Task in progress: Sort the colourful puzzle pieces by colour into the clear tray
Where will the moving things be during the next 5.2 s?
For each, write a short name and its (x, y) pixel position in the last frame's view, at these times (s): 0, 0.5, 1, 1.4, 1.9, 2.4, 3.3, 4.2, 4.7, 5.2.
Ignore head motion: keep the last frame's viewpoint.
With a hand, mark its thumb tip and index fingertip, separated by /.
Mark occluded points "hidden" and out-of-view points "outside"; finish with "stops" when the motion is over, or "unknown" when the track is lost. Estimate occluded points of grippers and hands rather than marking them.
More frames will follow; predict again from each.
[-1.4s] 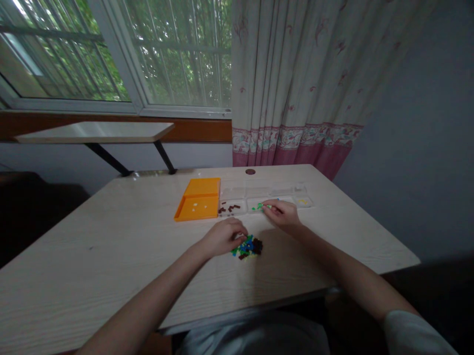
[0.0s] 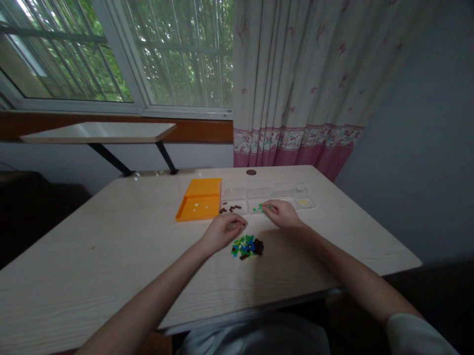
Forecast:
small brown puzzle piece: (245, 224) (247, 224) (247, 224) (247, 223) (245, 224) (232, 209) (226, 209) hidden hidden hidden
small white puzzle piece: hidden hidden hidden hidden hidden hidden hidden (250, 225) (251, 227) (235, 214)
left hand: (242, 226)/(245, 225) (246, 226)/(245, 227) (247, 226)/(245, 227) (247, 226)/(248, 224) (244, 227)/(245, 226) (232, 213)/(231, 211) (224, 209)/(225, 207) (249, 227)/(249, 227) (249, 229)/(250, 229) (235, 217)/(236, 216)
right hand: (264, 208)/(262, 208) (250, 227)/(247, 224) (250, 227)/(248, 225) (250, 227)/(249, 224) (254, 227)/(251, 226) (262, 241)/(258, 240) (261, 237)/(259, 238) (250, 226)/(252, 225) (250, 229)/(254, 229) (259, 235)/(258, 236)

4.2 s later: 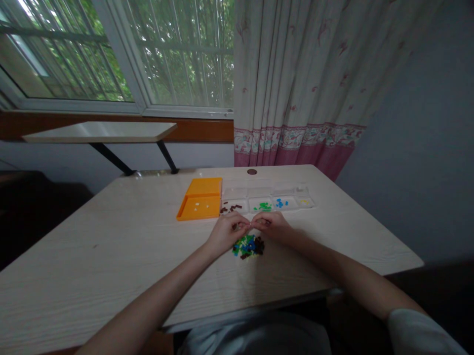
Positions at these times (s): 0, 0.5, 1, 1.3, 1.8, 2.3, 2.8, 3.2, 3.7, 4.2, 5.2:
small white puzzle piece: (251, 224) (253, 226) (237, 213) (234, 209) (217, 205) (202, 208) hidden hidden hidden hidden hidden
small green puzzle piece: hidden hidden hidden hidden hidden hidden hidden hidden (250, 232) (258, 216) (264, 209)
left hand: (250, 226)/(250, 226) (250, 229)/(251, 228) (236, 216)/(237, 215) (232, 213)/(233, 212) (214, 206)/(213, 206) (200, 208)/(199, 208) (217, 209)/(217, 208) (242, 230)/(245, 232) (248, 233)/(249, 236) (237, 229)/(238, 232) (238, 238)/(238, 241)
right hand: (251, 225)/(253, 224) (251, 228)/(255, 228) (260, 235)/(259, 235) (261, 237)/(259, 237) (261, 235)/(260, 235) (263, 235)/(260, 235) (264, 237)/(259, 235) (259, 235)/(255, 233) (253, 234)/(251, 232) (261, 218)/(259, 218) (267, 211)/(265, 210)

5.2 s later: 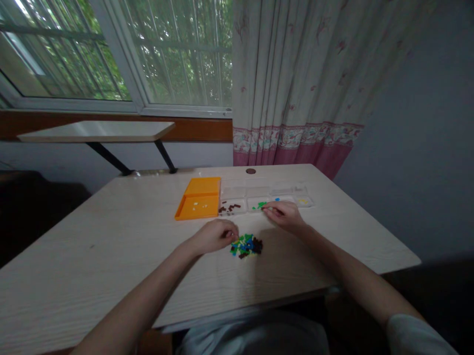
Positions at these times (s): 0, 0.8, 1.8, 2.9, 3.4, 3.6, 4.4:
small green puzzle piece: hidden hidden (243, 229) (256, 211) (257, 209) (258, 208) hidden
left hand: (236, 238)/(236, 241) (234, 231)/(233, 235) (240, 229)/(241, 227) (235, 230)/(239, 231) (240, 236)/(247, 239) (241, 236)/(246, 239) (241, 224)/(241, 226)
right hand: (266, 210)/(263, 209) (251, 210)/(247, 209) (248, 230)/(246, 231) (257, 215)/(256, 212) (259, 213)/(257, 210) (261, 211)/(259, 208) (263, 202)/(261, 201)

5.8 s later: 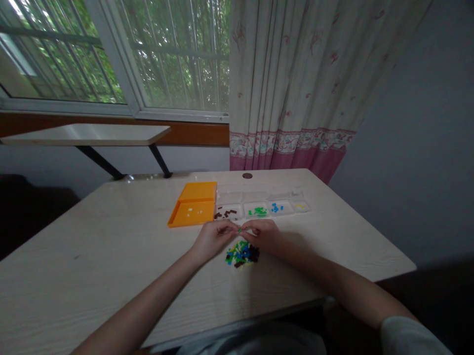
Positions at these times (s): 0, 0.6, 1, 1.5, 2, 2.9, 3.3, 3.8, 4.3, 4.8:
small green puzzle piece: (240, 231) (241, 230) (255, 215) (257, 213) (257, 212) hidden hidden hidden hidden hidden
small green puzzle piece: hidden hidden hidden hidden hidden (239, 225) (239, 228) (253, 213) (257, 210) (257, 207)
left hand: (237, 232)/(238, 234) (237, 232)/(239, 232) (237, 240)/(242, 237) (241, 244)/(246, 244) (241, 242)/(246, 243) (239, 229)/(235, 223) (242, 231)/(234, 229) (245, 246)/(251, 240) (245, 247)/(250, 243) (244, 244)/(248, 243)
right hand: (243, 234)/(243, 231) (244, 234)/(242, 231) (256, 218)/(254, 215) (258, 216)/(256, 213) (258, 215)/(256, 211) (245, 228)/(242, 224) (243, 233)/(241, 230) (255, 217)/(253, 214) (261, 212)/(258, 210) (260, 210)/(259, 207)

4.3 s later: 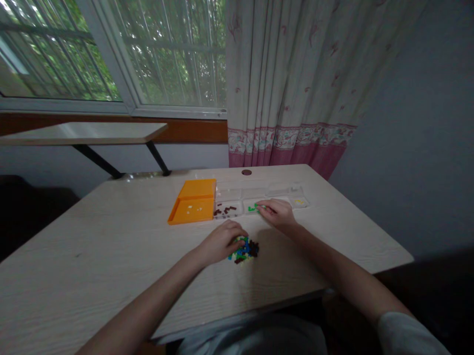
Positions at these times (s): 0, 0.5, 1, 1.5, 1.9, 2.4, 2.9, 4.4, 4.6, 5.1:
long green puzzle piece: hidden hidden (240, 222) (242, 224) (240, 224) (256, 208) (256, 208) hidden hidden hidden
left hand: (245, 242)/(249, 239) (244, 239)/(247, 239) (238, 223)/(242, 222) (239, 226)/(240, 224) (240, 227)/(239, 223) (238, 235)/(245, 236) (240, 238)/(244, 240) (239, 226)/(234, 222) (241, 229)/(235, 225) (242, 232)/(238, 232)
right hand: (259, 207)/(257, 206) (259, 206)/(258, 203) (260, 204)/(257, 202) (243, 227)/(243, 226) (245, 227)/(243, 222) (256, 211)/(255, 207) (256, 212)/(254, 208) (247, 222)/(245, 220) (242, 232)/(241, 230) (243, 229)/(242, 229)

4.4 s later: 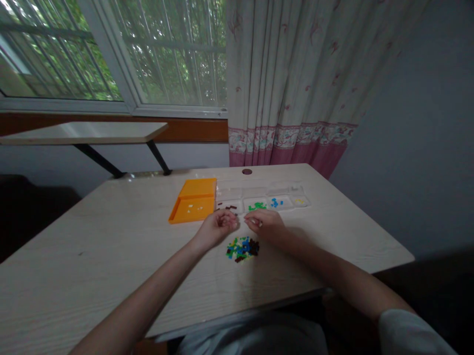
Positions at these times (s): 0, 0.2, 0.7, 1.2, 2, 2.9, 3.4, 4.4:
small white puzzle piece: (237, 223) (239, 225) (240, 225) (241, 225) (230, 213) (194, 207) (194, 207) hidden
left hand: (240, 225)/(234, 220) (241, 228)/(236, 224) (243, 231)/(239, 231) (242, 228)/(240, 230) (227, 217)/(227, 217) (191, 207)/(190, 208) (191, 208)/(189, 207) (239, 233)/(237, 235)
right hand: (248, 221)/(246, 219) (242, 231)/(242, 229) (243, 228)/(242, 228) (245, 228)/(242, 227) (254, 235)/(247, 234) (253, 239)/(248, 236) (254, 237)/(249, 236) (247, 232)/(245, 231)

